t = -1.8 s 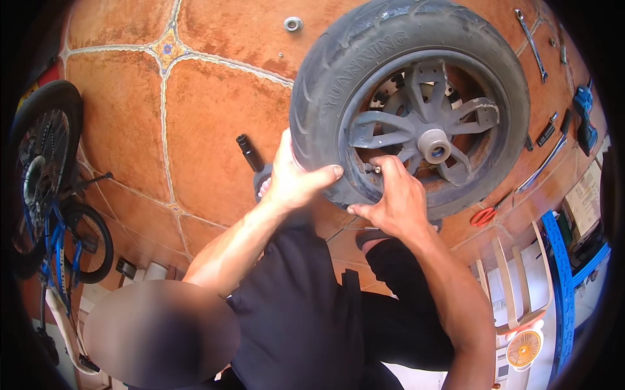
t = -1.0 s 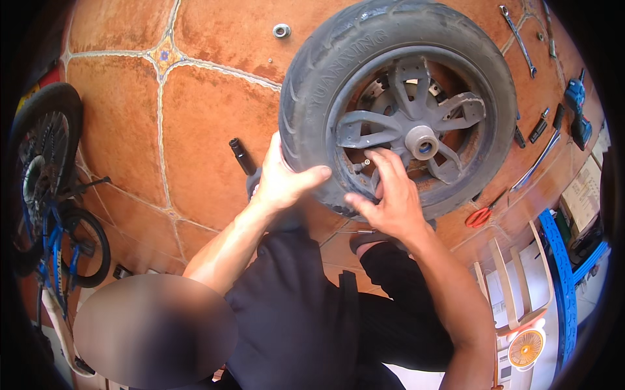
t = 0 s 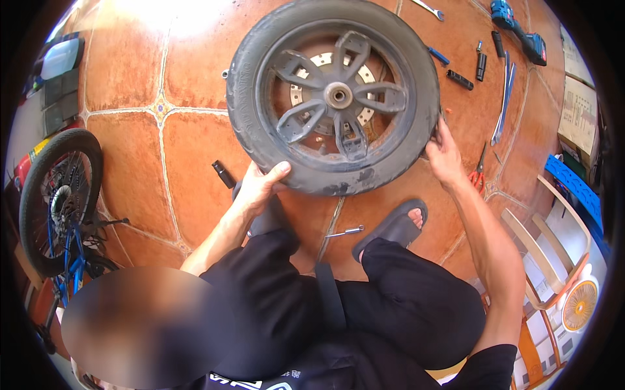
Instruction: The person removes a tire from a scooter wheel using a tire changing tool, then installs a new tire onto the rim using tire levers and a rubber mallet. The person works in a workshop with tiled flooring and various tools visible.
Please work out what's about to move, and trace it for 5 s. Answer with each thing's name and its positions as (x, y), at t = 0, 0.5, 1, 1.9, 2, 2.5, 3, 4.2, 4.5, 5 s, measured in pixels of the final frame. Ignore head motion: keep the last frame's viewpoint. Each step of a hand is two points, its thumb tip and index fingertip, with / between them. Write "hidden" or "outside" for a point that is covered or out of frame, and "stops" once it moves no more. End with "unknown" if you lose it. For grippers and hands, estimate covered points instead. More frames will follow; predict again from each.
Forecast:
red-handled scissors: (478, 173) (478, 173) (474, 174) (393, 158) (392, 153) (385, 155) (365, 161) (363, 159) (367, 156) (380, 163)
left hand: (285, 163)/(282, 151) (314, 136)/(319, 124) (323, 136)/(331, 127) (329, 133)/(328, 130) (329, 133)/(327, 130) (337, 132)/(333, 131) (340, 132)/(334, 129) (339, 134)/(333, 131) (336, 130)/(334, 125) (335, 129)/(332, 128)
right hand: (429, 143)/(434, 112) (461, 160)/(464, 152) (466, 184)/(479, 175) (409, 168)/(412, 145) (405, 162)/(408, 140) (396, 161)/(403, 150) (383, 158)/(390, 159) (381, 161)/(387, 152) (381, 155)/(389, 152) (383, 165)/(399, 160)

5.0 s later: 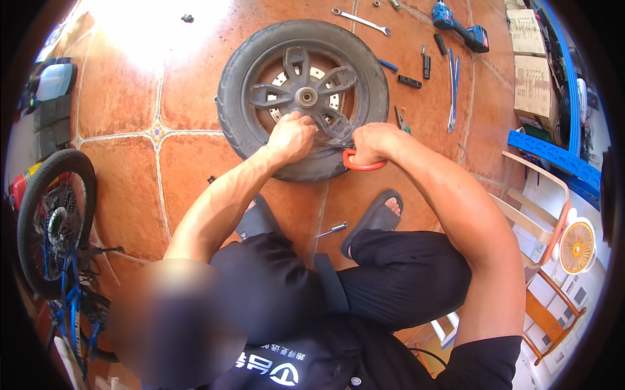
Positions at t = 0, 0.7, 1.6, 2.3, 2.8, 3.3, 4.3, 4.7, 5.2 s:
red-handled scissors: (350, 154) (386, 147) (470, 138) (437, 151) (402, 164) (344, 150) (354, 145) (441, 155) (441, 154)
tire valve stem: hidden hidden hidden hidden hidden hidden hidden (193, 183) (159, 243)
left hand: (310, 138)/(307, 138) (302, 131)/(298, 131) (287, 179)/(290, 126) (291, 185)/(296, 128) (303, 144)/(310, 134) (312, 138)/(308, 137) (309, 134)/(312, 127) (194, 185)/(186, 183) (253, 159)/(250, 153)
right hand: (353, 158)/(366, 153) (364, 158)/(378, 157) (439, 120)/(438, 114) (427, 152)/(430, 139) (399, 169)/(396, 151) (352, 152)/(367, 149) (365, 140)/(370, 138) (435, 156)/(440, 144) (434, 163)/(441, 150)

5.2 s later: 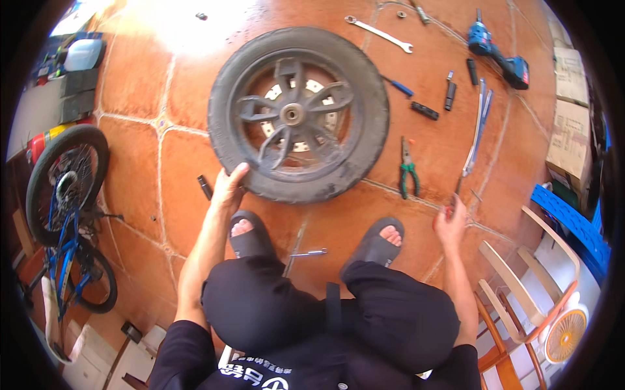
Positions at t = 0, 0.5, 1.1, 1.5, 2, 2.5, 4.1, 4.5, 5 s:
scooter wheel with black tire: (299, 115) (303, 113) (282, 81) (285, 149) (304, 180) (297, 137) stops
left hand: (245, 165)/(248, 157) (219, 120)/(232, 120) (163, 139)/(193, 109) (152, 142)/(185, 117) (218, 157)/(231, 141) (224, 122)/(226, 113) (216, 129)/(213, 127) (222, 166)/(224, 164) (231, 174)/(217, 156)
right hand: (445, 208)/(456, 195) (376, 82)/(386, 80) (460, 87)/(424, 65) (472, 102)/(430, 95) (406, 150)/(399, 128) (379, 134)/(386, 118) (364, 146)/(380, 139) (355, 160)/(365, 149) (386, 215)/(392, 197)

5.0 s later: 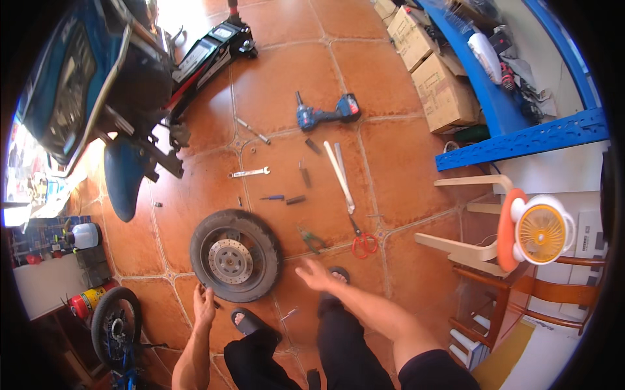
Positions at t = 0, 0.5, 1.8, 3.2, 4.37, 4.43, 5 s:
scooter wheel with black tire: (235, 256) (235, 256) (235, 256) (235, 256) (229, 255) (223, 257) (175, 236)
tire changing tool with red-knobbed lever: hidden hidden (418, 38) (353, 377) (227, 376) (225, 378) (195, 374)
left hand: (211, 288)/(202, 283) (321, 280)/(328, 285) (248, 317)/(259, 325) outside outside outside outside
right hand: (296, 270)/(302, 257) (407, 248)/(407, 232) (425, 52)/(428, 53) (406, 356)/(404, 345) (264, 261)/(272, 248) (257, 264)/(268, 248) (178, 237)/(201, 205)

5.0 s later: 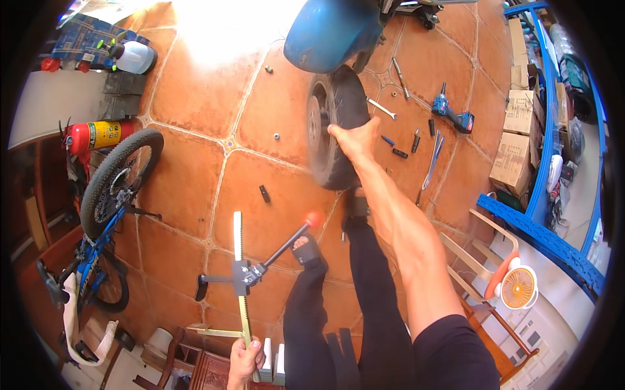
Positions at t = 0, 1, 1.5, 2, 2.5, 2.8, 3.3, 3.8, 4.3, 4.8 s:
scooter wheel with black tire: (337, 127) (307, 105) stops
tire changing tool with red-knobbed lever: (243, 277) (310, 191) (343, 214) (352, 183) (341, 182) (315, 194) (278, 198) (332, 203) (344, 185) (364, 197)
left hand: (256, 341)/(258, 349) (304, 282)/(298, 300) (309, 292)/(301, 298) (283, 223)/(278, 220) (273, 206)/(270, 197) (240, 197)/(236, 188) (220, 180)/(215, 175) (204, 200)/(204, 194) (248, 171)/(234, 170) (265, 187)/(251, 184)
right hand: (334, 129)/(371, 119) (374, 146)/(372, 142) (398, 269)/(398, 273) (382, 257)/(383, 266) (344, 254)/(341, 266) (322, 273)/(317, 281) (304, 270)/(300, 278) (387, 251)/(389, 259) (335, 258)/(334, 259) (304, 248)/(310, 244)

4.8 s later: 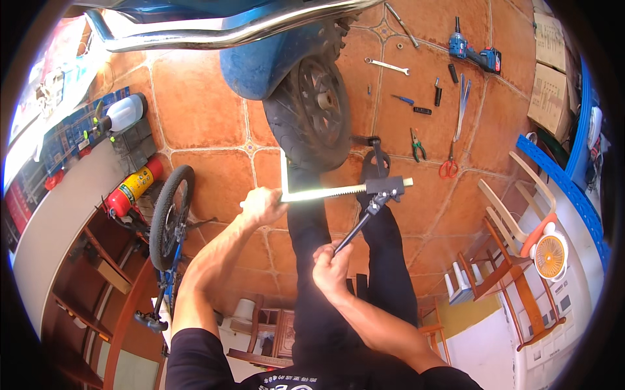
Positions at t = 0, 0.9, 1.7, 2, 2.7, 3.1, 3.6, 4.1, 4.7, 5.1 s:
tire changing tool with red-knobbed lever: (381, 187) (368, 119) (381, 140) (385, 143) (384, 132) (393, 136) (381, 130) (371, 121) (385, 134) (373, 125)
left hand: (288, 200)/(276, 198) (313, 182)/(307, 187) (333, 195)/(337, 189) (334, 192)/(338, 189) (336, 183)/(339, 182) (340, 185)/(341, 186) (342, 189)/(342, 191) (342, 183)/(345, 182) (341, 184)/(344, 183) (337, 181)/(333, 187)
right hand: (331, 250)/(335, 247) (383, 227)/(387, 213) (359, 231)/(363, 217) (375, 244)/(379, 228) (377, 235)/(379, 218) (373, 233)/(379, 215) (369, 239)/(375, 221) (380, 231)/(381, 214) (362, 238)/(367, 218) (368, 235)/(374, 214)

